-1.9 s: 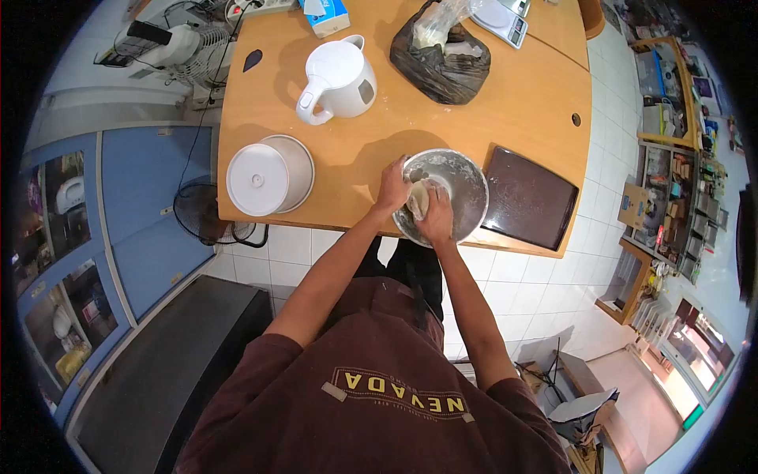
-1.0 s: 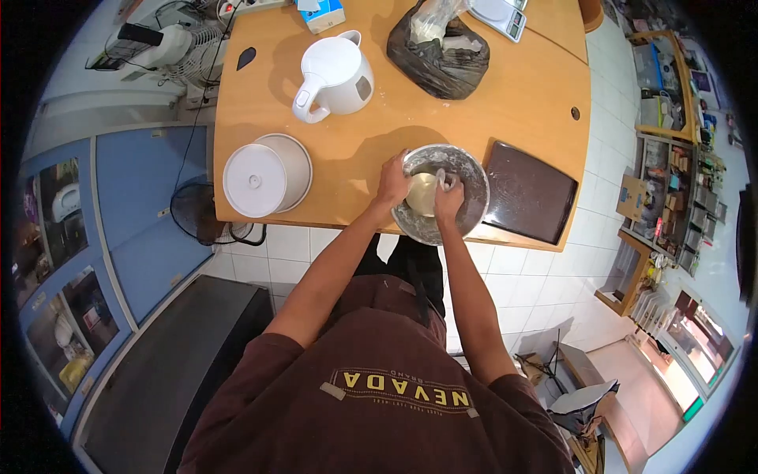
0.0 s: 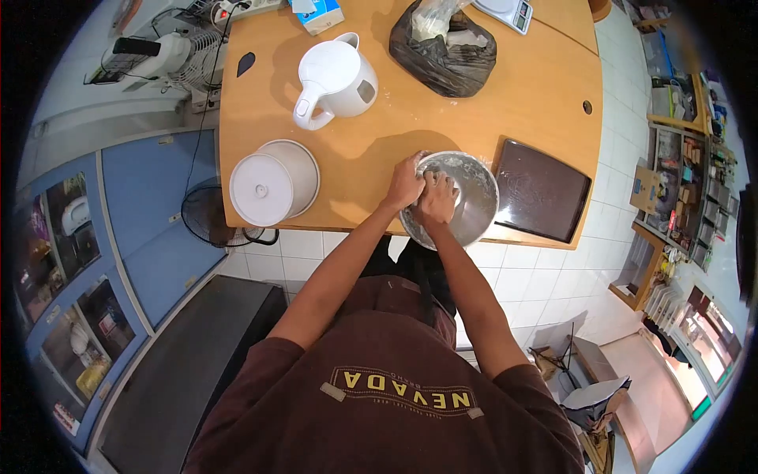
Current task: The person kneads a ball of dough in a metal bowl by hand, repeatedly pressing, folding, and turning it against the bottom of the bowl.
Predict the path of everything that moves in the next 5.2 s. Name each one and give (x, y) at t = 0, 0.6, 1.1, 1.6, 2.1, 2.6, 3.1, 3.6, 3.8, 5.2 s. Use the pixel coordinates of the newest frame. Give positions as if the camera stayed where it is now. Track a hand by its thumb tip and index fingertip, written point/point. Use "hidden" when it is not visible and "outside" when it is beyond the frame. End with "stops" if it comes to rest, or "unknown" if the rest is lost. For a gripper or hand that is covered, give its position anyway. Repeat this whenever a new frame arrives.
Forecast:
metal mixing bowl: (449, 200) (451, 200) (419, 183) (413, 176) (415, 171) stops
ball of dough: (432, 196) (434, 194) (428, 189) (419, 179) (414, 181) (412, 180) (407, 165) (407, 184) (406, 191) (411, 184)
left hand: (419, 175)/(429, 156) (415, 177)/(420, 156) (377, 176)/(375, 160) (419, 188)/(414, 152) (415, 192)/(406, 157) (422, 185)/(412, 158) (423, 153)/(409, 142) (409, 189)/(406, 162) (420, 202)/(416, 174) (415, 192)/(420, 165)
right hand: (421, 190)/(428, 179) (430, 178)/(440, 167) (445, 197)/(446, 173) (460, 186)/(464, 173) (460, 188)/(466, 178) (452, 186)/(458, 176) (452, 186)/(458, 175) (458, 177)/(462, 170) (456, 178)/(460, 171) (453, 189)/(461, 171)

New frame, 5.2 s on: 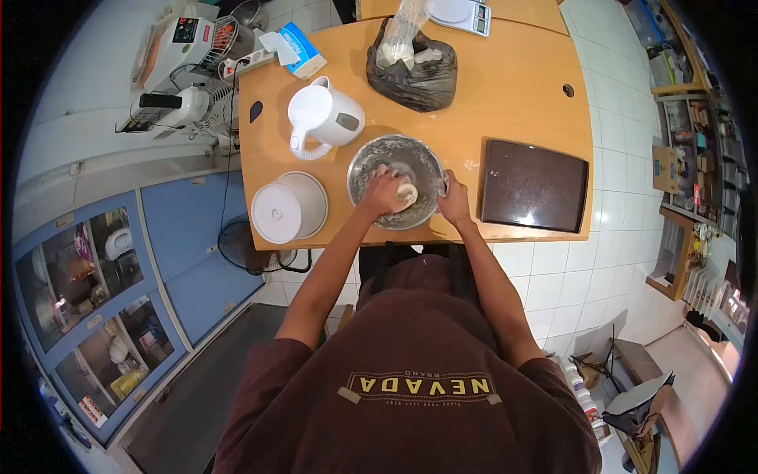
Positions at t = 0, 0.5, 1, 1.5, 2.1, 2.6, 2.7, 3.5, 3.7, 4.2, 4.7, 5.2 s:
metal mixing bowl: (396, 181) (392, 189) (399, 183) (399, 182) (400, 175) (406, 168) (406, 169) (406, 168) (406, 170) (400, 183) stops
ball of dough: (400, 194) (402, 195) (394, 182) (399, 194) (403, 178) (410, 188) (409, 185) (408, 175) (406, 180) (406, 195) (400, 180) (400, 191)
left hand: (405, 201)/(406, 176) (417, 193)/(407, 176) (394, 183)/(389, 167) (410, 196)/(398, 176) (415, 170)/(399, 156) (418, 190)/(405, 165) (422, 185)/(406, 162) (415, 161)/(403, 154) (413, 181)/(402, 164) (422, 190)/(412, 175) (412, 166)/(401, 160) (409, 190)/(398, 168)

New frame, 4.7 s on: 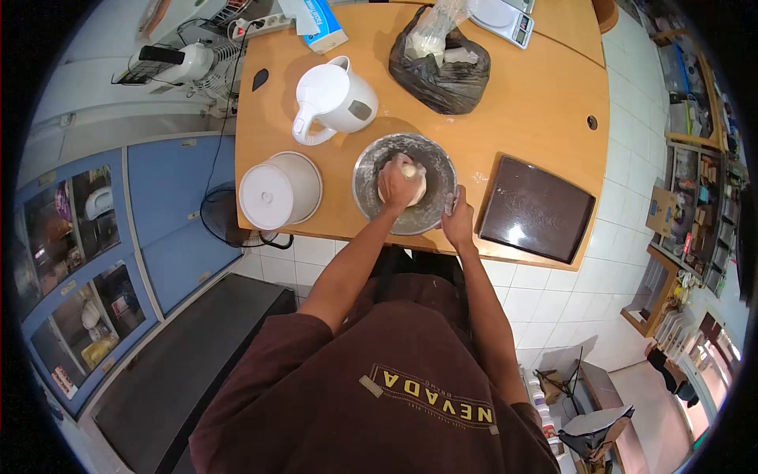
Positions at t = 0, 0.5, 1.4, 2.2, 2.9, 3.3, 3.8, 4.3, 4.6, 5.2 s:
metal mixing bowl: (405, 184) (403, 183) (404, 179) (409, 168) (420, 163) (418, 168) stops
ball of dough: (405, 182) (404, 196) (402, 176) (416, 182) (431, 176) (433, 175) (431, 170) (415, 179) (420, 185) (421, 180)
left hand: (420, 170)/(410, 161) (414, 196)/(406, 171) (419, 166)/(412, 155) (436, 186)/(422, 162) (417, 174)/(430, 159) (448, 176)/(436, 159) (445, 159)/(429, 152) (414, 172)/(418, 152) (427, 191)/(429, 169) (442, 172)/(434, 160)
right hand: (446, 205)/(452, 189) (441, 206)/(448, 188) (443, 205)/(453, 186) (445, 199)/(456, 180) (454, 196)/(465, 183) (452, 199)/(465, 184) (451, 203)/(463, 185) (455, 201)/(462, 186) (452, 203)/(462, 185) (456, 193)/(461, 184)

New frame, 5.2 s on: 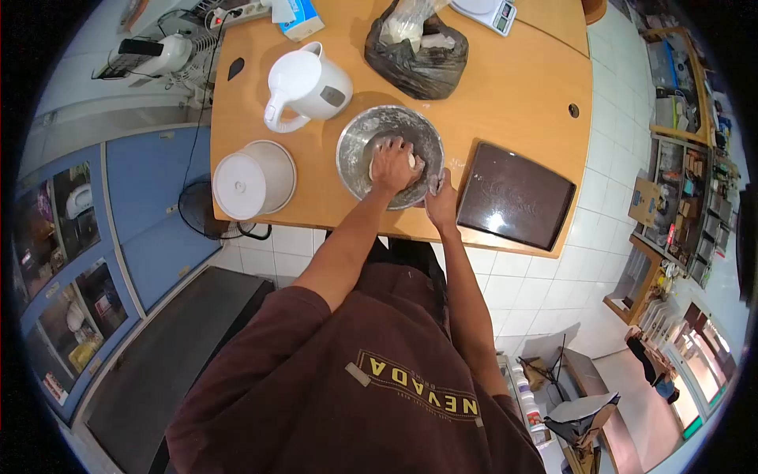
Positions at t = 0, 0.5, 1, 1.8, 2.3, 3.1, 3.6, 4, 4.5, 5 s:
metal mixing bowl: (390, 156) (393, 154) (389, 157) (394, 152) (390, 156) (390, 151) (400, 144) (386, 156) (386, 155) (384, 161)
left hand: (417, 158)/(408, 146) (399, 150)/(397, 133) (409, 166)/(402, 150) (410, 138)/(400, 135) (393, 175)/(402, 138) (409, 157)/(401, 139) (400, 144)/(396, 131) (404, 168)/(396, 149) (414, 151)/(400, 137) (400, 166)/(392, 145)

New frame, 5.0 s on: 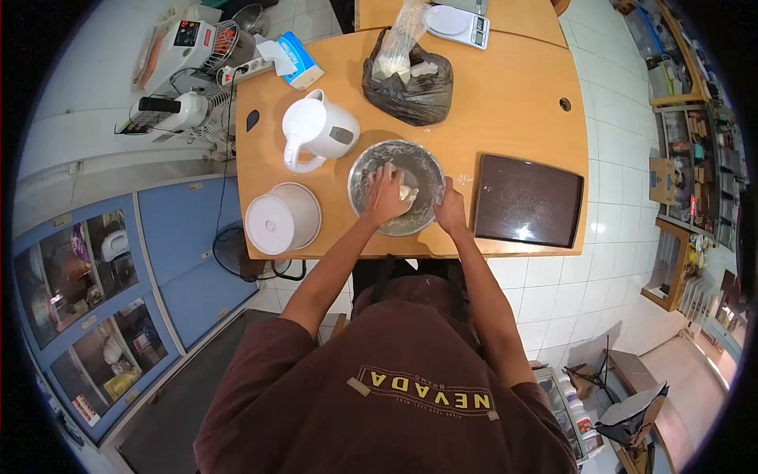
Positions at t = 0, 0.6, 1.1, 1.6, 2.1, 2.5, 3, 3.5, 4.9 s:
left hand: (410, 189)/(401, 171) (414, 185)/(413, 172) (407, 177)/(402, 159) (419, 204)/(408, 180) (424, 181)/(412, 170) (402, 186)/(399, 168) (406, 209)/(409, 183) (416, 199)/(413, 182) (429, 175)/(421, 164)

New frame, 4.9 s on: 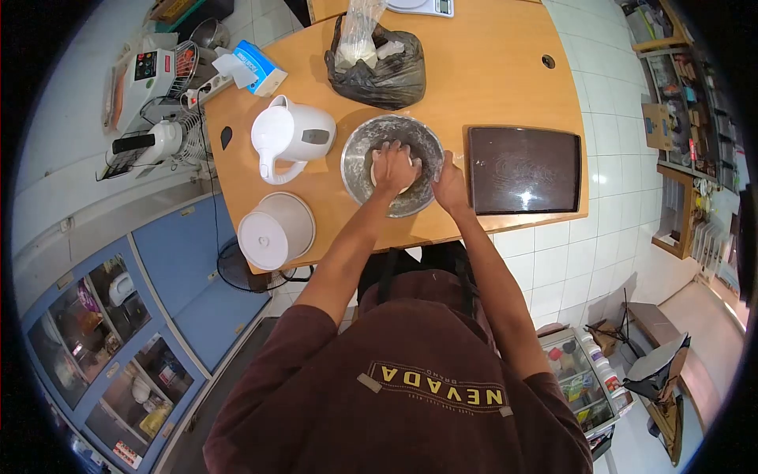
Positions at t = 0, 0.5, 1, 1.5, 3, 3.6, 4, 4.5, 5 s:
ball of dough: (392, 171) (396, 186) (398, 181) (393, 172) (395, 170) (397, 178) (397, 175) (400, 188) (389, 170)
left hand: (416, 160)/(405, 149) (400, 189)/(401, 166) (408, 181)/(404, 162) (398, 153)/(387, 150) (402, 171)/(385, 153) (407, 174)/(407, 157) (420, 166)/(410, 146) (406, 194)/(405, 163) (389, 185)/(378, 152)

